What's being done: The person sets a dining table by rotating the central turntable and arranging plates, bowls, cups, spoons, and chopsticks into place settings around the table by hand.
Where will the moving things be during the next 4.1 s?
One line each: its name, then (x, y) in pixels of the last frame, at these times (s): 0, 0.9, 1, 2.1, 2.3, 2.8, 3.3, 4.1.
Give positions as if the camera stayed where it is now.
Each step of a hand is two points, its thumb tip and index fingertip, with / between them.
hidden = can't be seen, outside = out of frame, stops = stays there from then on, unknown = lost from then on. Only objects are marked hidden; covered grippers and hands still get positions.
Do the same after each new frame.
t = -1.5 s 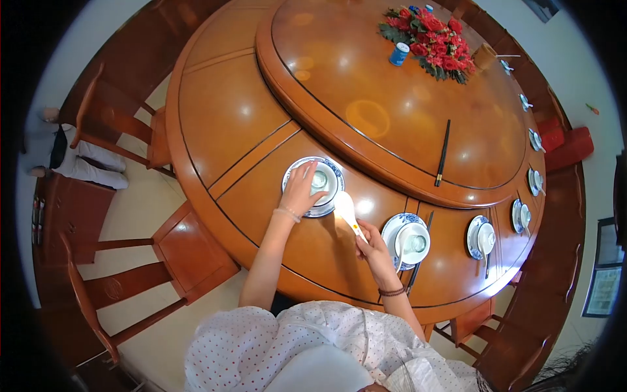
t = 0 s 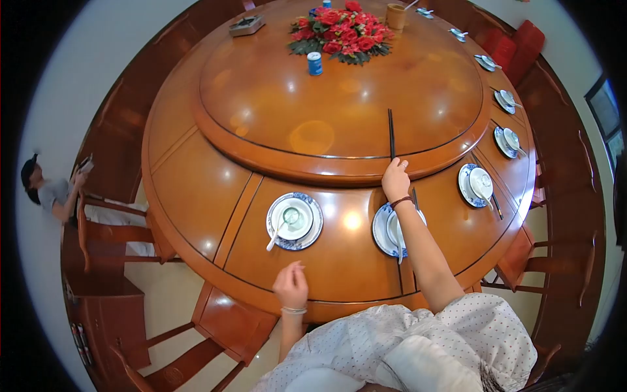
pair of black chopsticks: (391, 136) (327, 229) (328, 231) (315, 236) stops
left hand: (296, 265)/(296, 263) (323, 277)/(333, 281) (321, 278)/(331, 284) (300, 270)/(312, 271) (301, 270)/(312, 272) (301, 270)/(305, 269) (310, 267)/(312, 267) (433, 330)/(430, 327)
right hand: (392, 170)/(396, 165) (325, 270)/(322, 267) (323, 271)/(319, 267) (317, 278)/(314, 270) (318, 278)/(315, 270) (335, 289)/(332, 282) (359, 300)/(356, 294) (493, 369)/(487, 369)

